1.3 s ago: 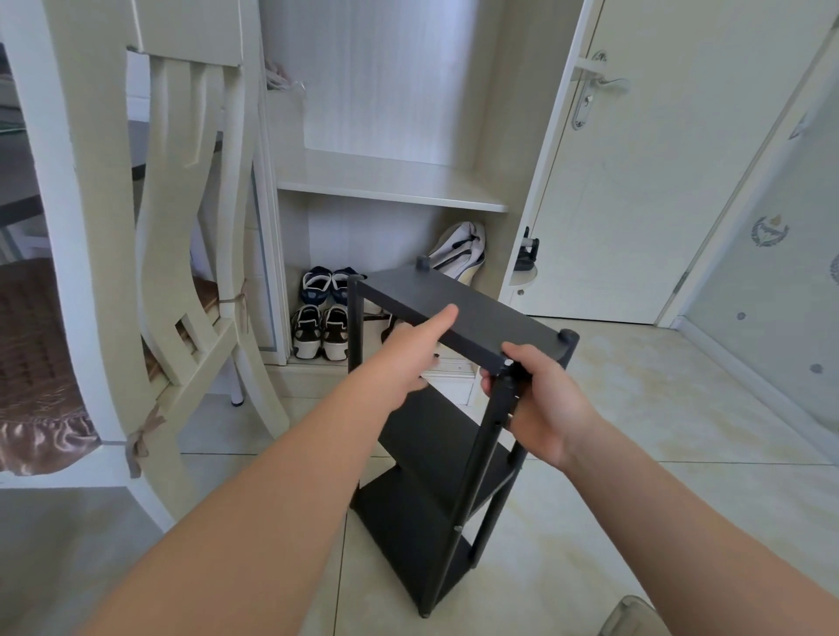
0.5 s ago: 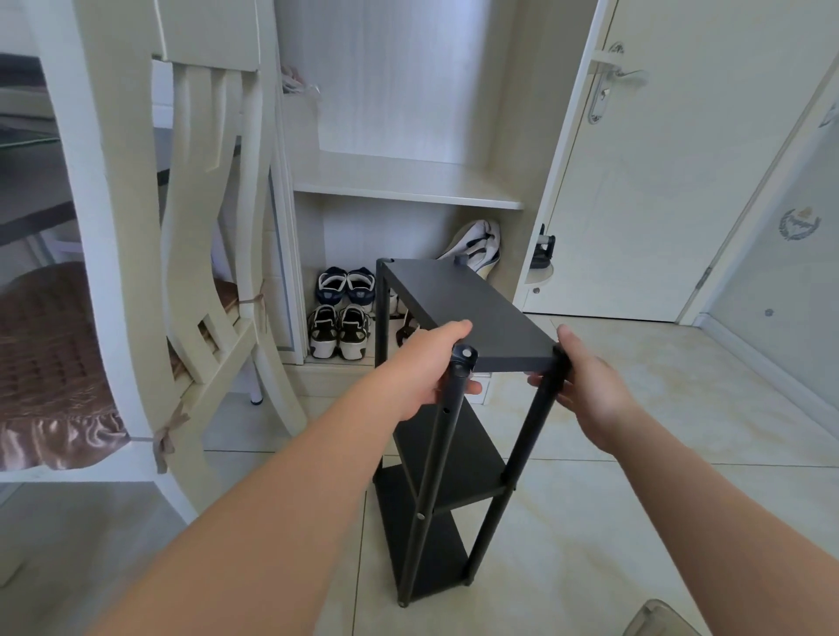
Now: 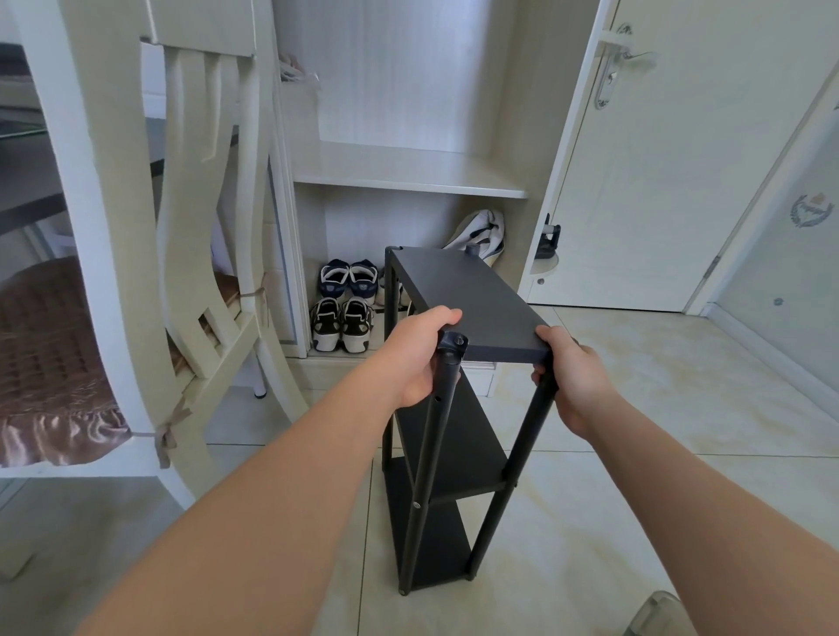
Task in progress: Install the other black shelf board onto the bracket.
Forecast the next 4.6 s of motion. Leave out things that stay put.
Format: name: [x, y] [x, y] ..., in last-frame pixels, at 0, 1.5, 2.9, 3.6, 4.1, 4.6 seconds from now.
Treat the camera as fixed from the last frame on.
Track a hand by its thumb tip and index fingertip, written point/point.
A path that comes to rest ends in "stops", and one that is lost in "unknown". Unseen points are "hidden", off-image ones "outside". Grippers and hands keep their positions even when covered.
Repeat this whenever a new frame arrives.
black shelf rack frame: [450, 446] [453, 442] [453, 448] [455, 438] [456, 439] [448, 428]
black shelf board: [461, 298] [466, 294] [470, 296] [477, 295] [475, 295] [483, 293]
left hand: [460, 318]/[460, 330] [459, 321]/[460, 319] [448, 321]/[449, 331] [443, 317]/[448, 323] [467, 315]/[433, 334] [435, 311]/[422, 327]
right hand: [538, 330]/[534, 349] [540, 325]/[533, 335] [542, 332]/[539, 337] [553, 337]/[539, 349] [551, 337]/[543, 350] [525, 342]/[505, 348]

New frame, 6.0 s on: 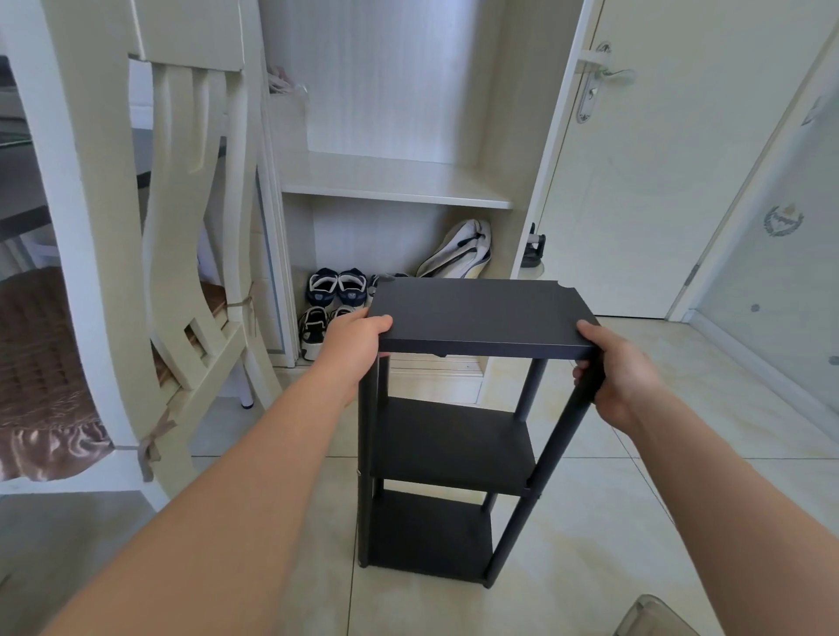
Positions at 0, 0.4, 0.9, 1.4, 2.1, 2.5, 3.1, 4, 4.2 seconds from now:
black shelf rack frame: [450, 446] [451, 445] [448, 443] [462, 474] [448, 461] stops
black shelf board: [480, 315] [478, 324] [475, 319] [474, 328] [467, 323] [466, 324] [465, 338] stops
left hand: [387, 316]/[388, 303] [385, 325]/[397, 312] [402, 320]/[382, 317] [478, 355]/[476, 365] [431, 336]/[430, 341] [431, 338]/[430, 341] [431, 350]/[426, 355] [427, 350]/[422, 356] [438, 344]/[405, 314]
right hand: [572, 325]/[574, 339] [565, 350]/[567, 351] [569, 349]/[570, 356] [566, 328]/[562, 348] [531, 354]/[524, 355] [532, 351]/[528, 353] [531, 362]/[529, 360] [539, 342]/[517, 353] [526, 360]/[517, 354]

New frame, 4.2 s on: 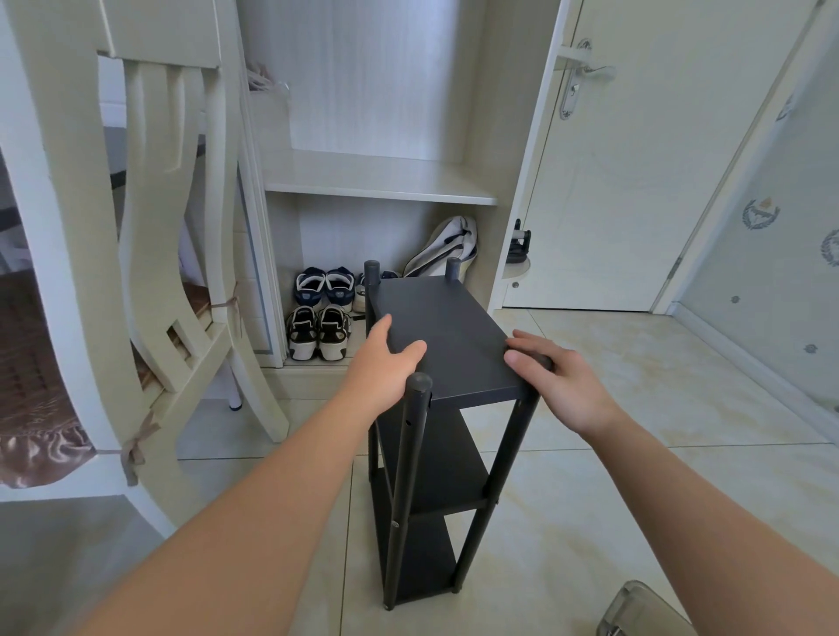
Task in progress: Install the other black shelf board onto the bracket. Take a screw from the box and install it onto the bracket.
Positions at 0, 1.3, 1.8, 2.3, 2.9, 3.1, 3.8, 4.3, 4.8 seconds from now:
black shelf rack frame: [434, 459] [436, 460] [442, 451] [478, 424] [474, 435] [457, 444] [430, 460] [430, 468] [430, 468]
black shelf board: [448, 336] [446, 340] [455, 339] [573, 365] [571, 437] [553, 451] [518, 466] stops
translucent plastic box: [642, 615] [642, 615] [642, 615] [642, 615] [642, 615] [642, 615] [642, 615] [642, 615] outside
left hand: [422, 339]/[390, 311] [384, 354]/[376, 339] [449, 457]/[437, 470] [544, 416]/[530, 427] [564, 481]/[535, 475] [544, 501]/[516, 492] [495, 521]/[486, 513] [588, 597]/[580, 577] [609, 631]/[605, 625]
right hand: [509, 354]/[500, 348] [506, 364]/[504, 336] [542, 386]/[523, 370] [642, 434]/[652, 412] [608, 515]/[609, 517] [584, 536]/[583, 539] [560, 549]/[561, 528] outside outside

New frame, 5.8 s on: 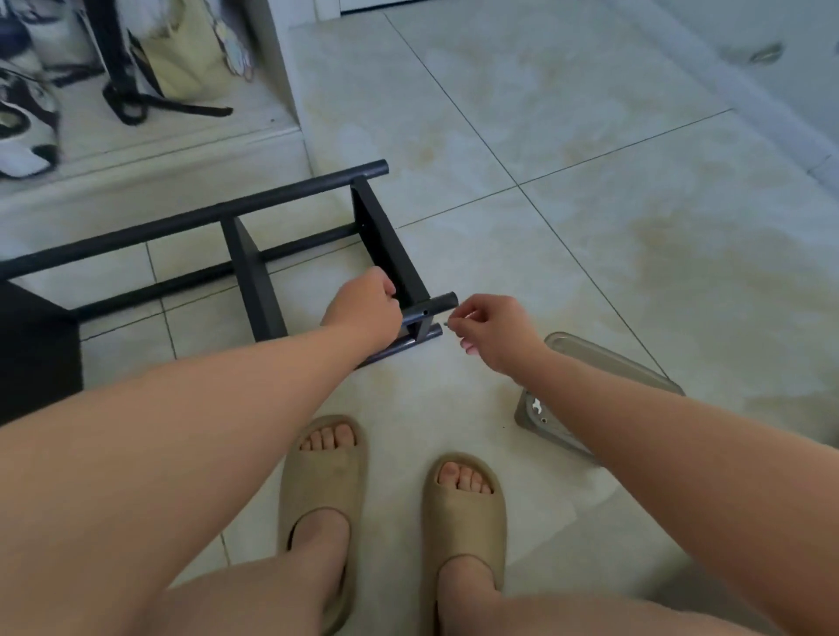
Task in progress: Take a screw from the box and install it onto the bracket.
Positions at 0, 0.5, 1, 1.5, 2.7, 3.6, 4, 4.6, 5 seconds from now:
silver screw: [447, 325] [429, 313] [434, 320] [429, 322] stops
left hand: [386, 298]/[390, 291] [415, 276]/[408, 305] [425, 291]/[417, 312] stops
right hand: [455, 326]/[454, 329] [444, 323]/[434, 317] [445, 332]/[440, 325] [439, 336]/[434, 329] [433, 325]/[427, 320] stops

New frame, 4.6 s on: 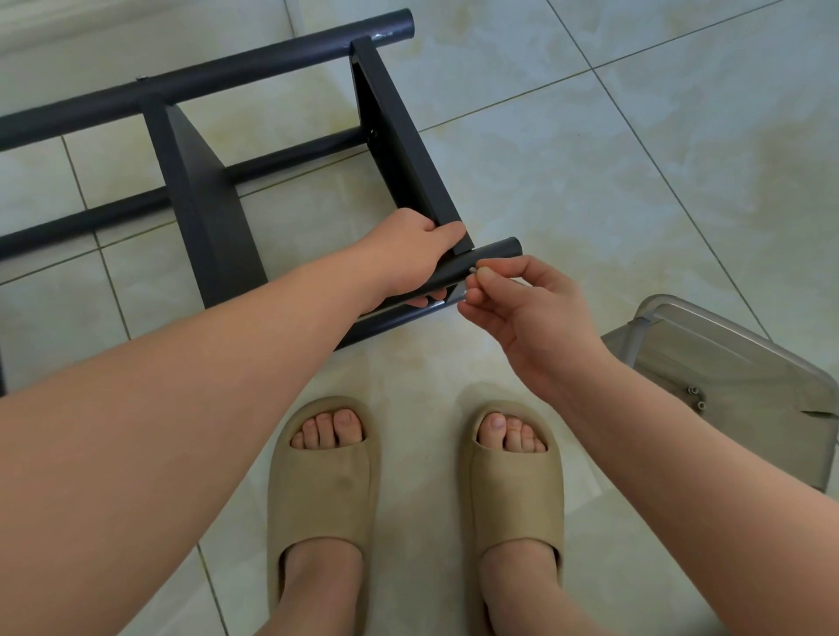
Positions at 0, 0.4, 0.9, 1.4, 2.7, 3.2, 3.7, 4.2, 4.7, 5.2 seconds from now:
black shelf rack frame: [206, 212] [206, 214] [205, 213] [202, 212] [202, 215] [200, 218] [201, 217] [347, 283] stops
translucent plastic box: [728, 391] [728, 391] [728, 391] [728, 391] [728, 391] [728, 391] [728, 391] [728, 391] [738, 398] [719, 413]
left hand: [462, 221]/[454, 261] [463, 223]/[453, 265] [462, 227]/[451, 265] [464, 228]/[455, 264] [459, 229]/[450, 269] [459, 229]/[435, 273] [457, 232]/[439, 268] [473, 223]/[460, 202] [631, 394]/[604, 382] [596, 359]/[600, 344]
right hand: [479, 278]/[481, 274] [481, 286]/[482, 284] [478, 281]/[483, 283] [474, 278]/[482, 282] [481, 275]/[477, 272] [473, 275]/[482, 256] [465, 276]/[482, 264] [526, 302]/[534, 255] [670, 372]/[664, 364] [601, 406]/[587, 385]

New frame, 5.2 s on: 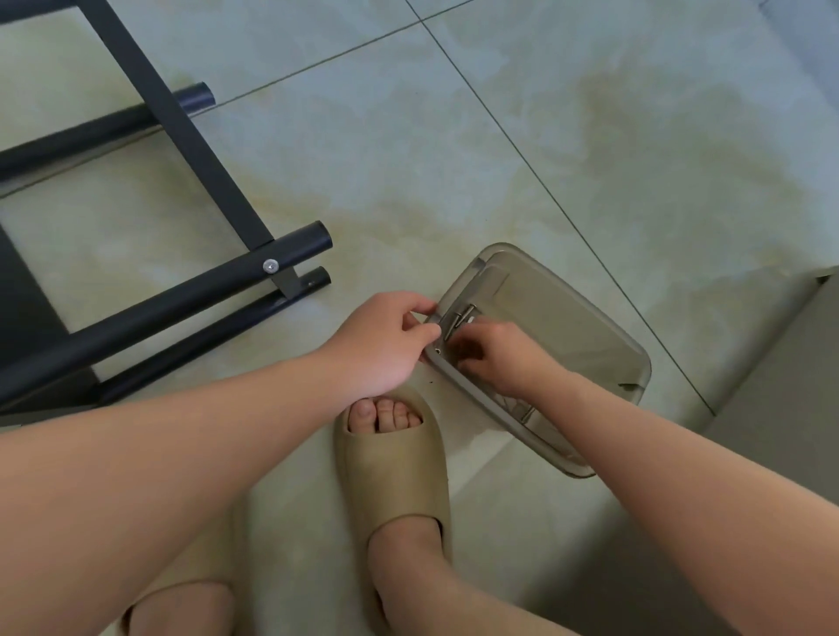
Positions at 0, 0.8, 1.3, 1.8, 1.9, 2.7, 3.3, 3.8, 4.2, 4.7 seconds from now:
black shelf rack frame: [26, 315] [26, 315] [26, 315] [26, 315] outside outside outside outside outside outside
black shelf board: [184, 131] [184, 131] [184, 131] [184, 131] [187, 139] [206, 154] [201, 160] [198, 155] stops
translucent plastic box: [540, 357] [540, 361] [527, 375] stops
left hand: [438, 324]/[445, 308] [439, 321]/[447, 301] [383, 258]/[414, 289] [185, 227]/[198, 184] [146, 225]/[156, 174] [248, 279]/[252, 288] [244, 280]/[262, 280] [246, 276]/[240, 273] [260, 282]/[282, 283] [256, 280]/[286, 282]
right hand: [467, 366]/[454, 348] [450, 359]/[449, 354] [424, 284]/[424, 271] [296, 266]/[290, 225] [272, 288]/[261, 239] [268, 321]/[183, 145] [261, 326]/[156, 151] [252, 321]/[155, 153] [256, 320]/[161, 155] [256, 320]/[164, 155]

